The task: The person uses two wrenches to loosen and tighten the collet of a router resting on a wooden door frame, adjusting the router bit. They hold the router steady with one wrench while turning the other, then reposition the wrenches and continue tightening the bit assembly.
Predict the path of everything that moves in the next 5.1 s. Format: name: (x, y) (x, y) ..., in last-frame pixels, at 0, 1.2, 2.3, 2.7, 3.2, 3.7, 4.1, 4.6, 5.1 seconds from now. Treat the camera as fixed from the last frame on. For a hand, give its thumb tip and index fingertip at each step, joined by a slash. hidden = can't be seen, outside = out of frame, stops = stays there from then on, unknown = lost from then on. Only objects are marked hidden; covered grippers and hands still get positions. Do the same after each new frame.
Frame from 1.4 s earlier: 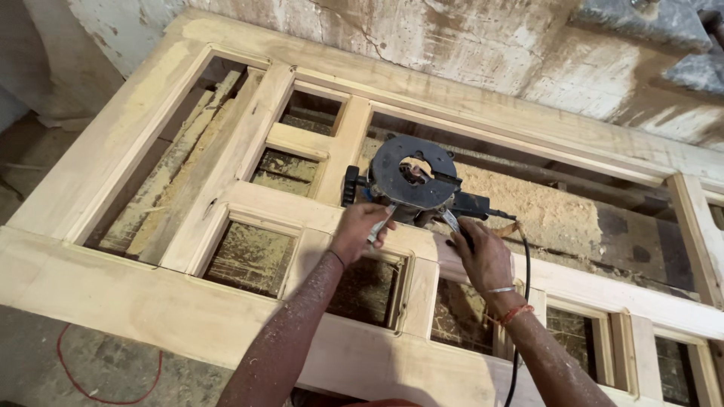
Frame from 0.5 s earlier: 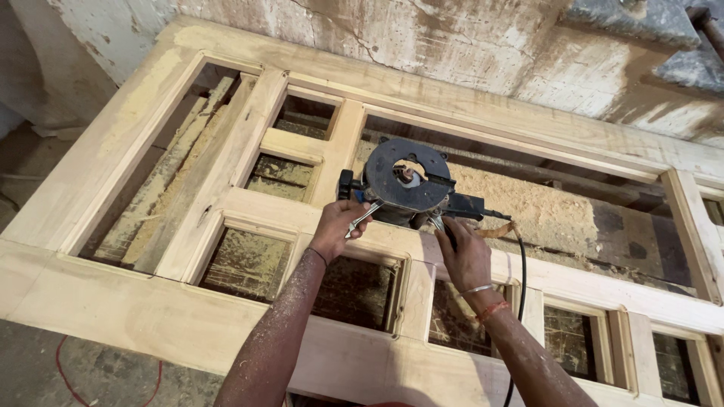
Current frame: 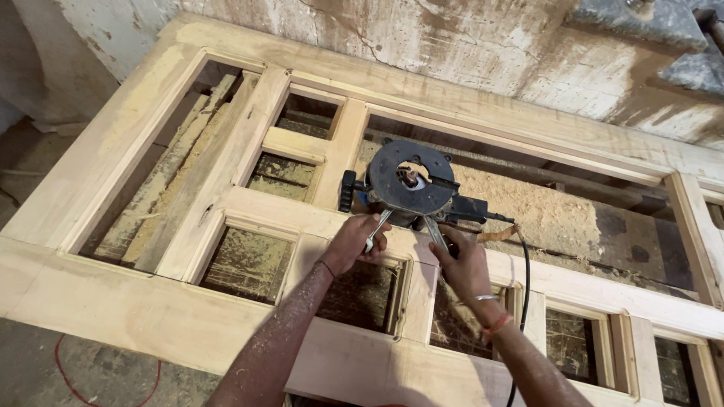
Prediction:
small steel wrench: (378, 227) (393, 242) (391, 247) (394, 250) (397, 257) (397, 260) (397, 262) (399, 239) (406, 230)
large steel wrench: (438, 239) (422, 256) (414, 267) (415, 269) (415, 275) (411, 283) (409, 276) (412, 250) (417, 244)
left hand: (376, 216)/(386, 233) (400, 234)/(386, 252) (415, 231)/(425, 245) (425, 232)/(425, 250) (427, 235)/(426, 241) (421, 236)/(421, 242) (419, 229)/(418, 245) (409, 216)/(420, 231) (405, 217)/(417, 231)
right hand: (432, 247)/(440, 229) (424, 252)/(418, 269) (420, 239)/(407, 233) (413, 242)/(397, 261) (411, 261)/(404, 270) (409, 299)/(405, 264) (410, 257)/(405, 263) (413, 234)/(401, 248) (422, 226)/(406, 243)

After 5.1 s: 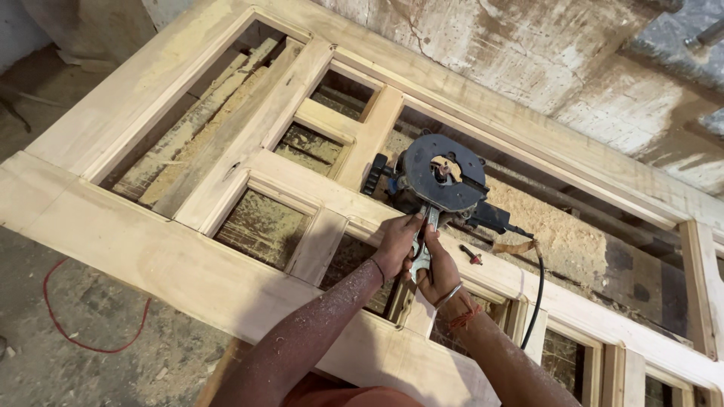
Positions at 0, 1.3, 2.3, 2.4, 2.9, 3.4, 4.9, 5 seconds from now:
black electric router: (442, 181) (442, 181) (453, 160) (455, 158) (457, 154) (463, 156) stops
large steel wrench: (425, 244) (426, 242) (436, 207) (436, 205) (436, 197) (437, 200) stops
left hand: (419, 216)/(427, 232) (420, 213)/(428, 220) (434, 177)/(437, 191) (435, 175)/(438, 188) (438, 169)/(440, 181) (435, 175)/(439, 187) stops
right hand: (434, 228)/(415, 241) (436, 225)/(413, 244) (441, 186)/(430, 199) (441, 184)/(430, 196) (442, 178)/(431, 189) (442, 181)/(431, 191) (440, 186)/(428, 196) (441, 187)/(428, 197)

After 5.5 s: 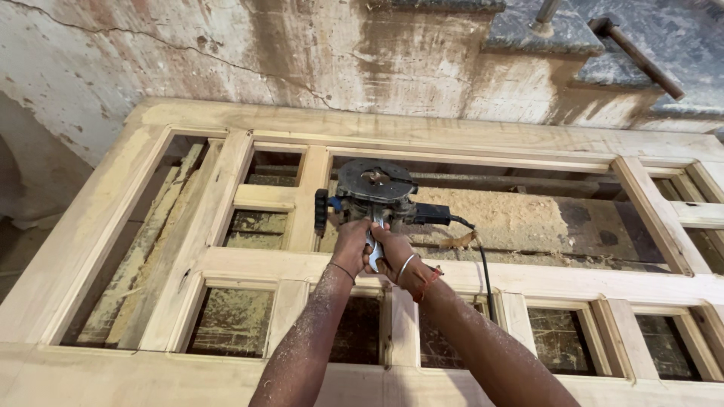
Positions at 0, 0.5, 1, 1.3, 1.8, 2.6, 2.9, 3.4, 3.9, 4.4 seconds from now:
large steel wrench: (377, 242) (373, 249) (373, 253) (373, 254) (374, 255) (376, 247) (376, 248) (376, 250) (376, 251) (375, 259)
left hand: (367, 217)/(377, 227) (365, 225)/(376, 234) (363, 229)/(372, 234) (363, 229)/(372, 236) (364, 230)/(374, 236) (367, 220)/(381, 228) (366, 221)/(375, 230) (365, 225)/(377, 234) (365, 226)/(373, 234) (362, 236)/(372, 243)
right hand: (374, 224)/(367, 237) (370, 233)/(365, 245) (371, 235)/(363, 254) (371, 236)/(363, 253) (371, 237)/(363, 253) (374, 230)/(367, 243) (374, 229)/(367, 243) (373, 233)/(367, 246) (372, 234)/(365, 249) (371, 244)/(364, 262)

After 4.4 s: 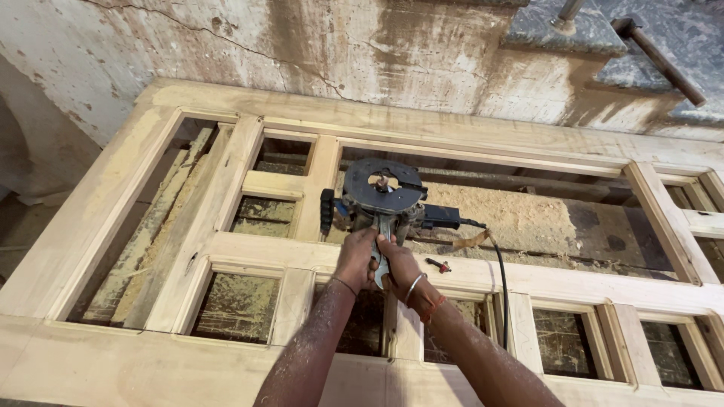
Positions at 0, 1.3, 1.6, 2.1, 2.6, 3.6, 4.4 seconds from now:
black electric router: (384, 192) (379, 206) stops
small steel wrench: (373, 245) (368, 252) (361, 246) (354, 245) (345, 253) (340, 256) (369, 256)
large steel wrench: (384, 252) (378, 264) (386, 264) (384, 269) stops
left hand: (371, 229)/(381, 236) (369, 241)/(376, 255) (370, 241)/(363, 243) (359, 243)/(350, 250) (348, 252)/(344, 246) (345, 251)/(339, 248) (363, 248)/(367, 250)
right hand: (380, 237)/(373, 255) (380, 255)/(371, 264) (386, 257)/(377, 265) (389, 251)/(380, 271) (386, 256)/(387, 283) (385, 256)/(386, 285) (388, 261)/(378, 263)

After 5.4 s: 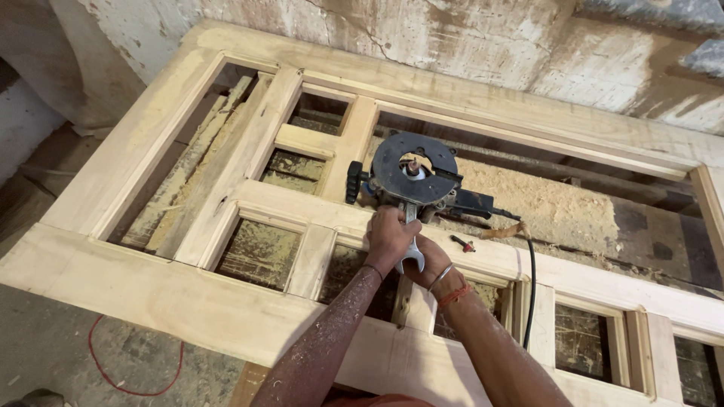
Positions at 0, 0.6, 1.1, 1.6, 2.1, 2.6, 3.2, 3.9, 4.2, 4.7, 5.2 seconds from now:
small steel wrench: (402, 215) (405, 224) (429, 231) (430, 230) (423, 237) (432, 255) (421, 253) (406, 251) (406, 233) (410, 216) (423, 215)
large steel wrench: (411, 240) (422, 253) (367, 230) (358, 217) (374, 230) (374, 241) (378, 258) (421, 257) (433, 257) (430, 244) (437, 240)
left hand: (418, 223)/(404, 227) (425, 240)/(414, 243) (368, 217)/(363, 236) (365, 203)/(357, 223) (381, 216)/(378, 233) (381, 231)/(383, 255) (391, 246)/(383, 269) (420, 233)/(437, 253) (434, 253)/(437, 256) (432, 232)/(417, 239) (434, 218)/(430, 229)
right hand: (407, 231)/(401, 230) (414, 236)/(404, 237) (430, 227)/(417, 228) (432, 229)/(419, 228) (426, 230)/(411, 230) (418, 233)/(426, 248) (423, 263)/(431, 278) (413, 245)/(404, 262) (413, 226)/(398, 237) (428, 231)/(416, 224) (444, 227)/(429, 223)

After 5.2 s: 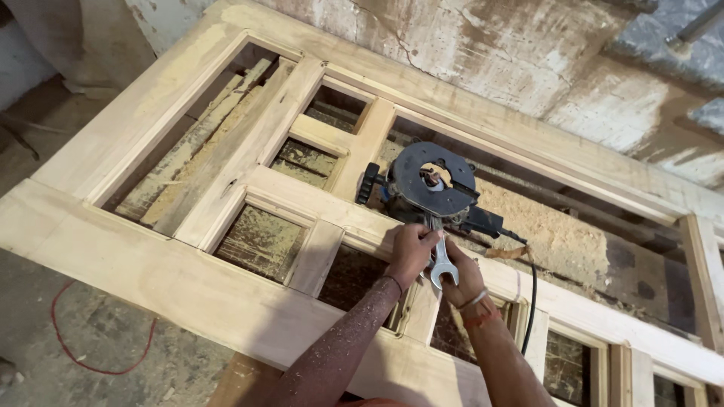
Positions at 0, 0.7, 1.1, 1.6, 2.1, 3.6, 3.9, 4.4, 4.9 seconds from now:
small steel wrench: (428, 226) (422, 224) (423, 222) (422, 222) (423, 222) (415, 243) (424, 243) (394, 228) (399, 234)
left hand: (441, 232)/(434, 242) (437, 233)/(429, 240) (436, 232)/(430, 241) (437, 231)/(432, 240) (435, 231)/(427, 241) (418, 221)/(416, 215) (425, 222)/(421, 217) (403, 214)/(405, 212) (408, 216)/(409, 213)
right hand: (447, 241)/(432, 236) (458, 183)/(461, 179) (434, 179)/(445, 174) (437, 179)/(445, 174) (473, 184)/(471, 194) (450, 261)/(440, 262) (453, 260)/(444, 257) stops

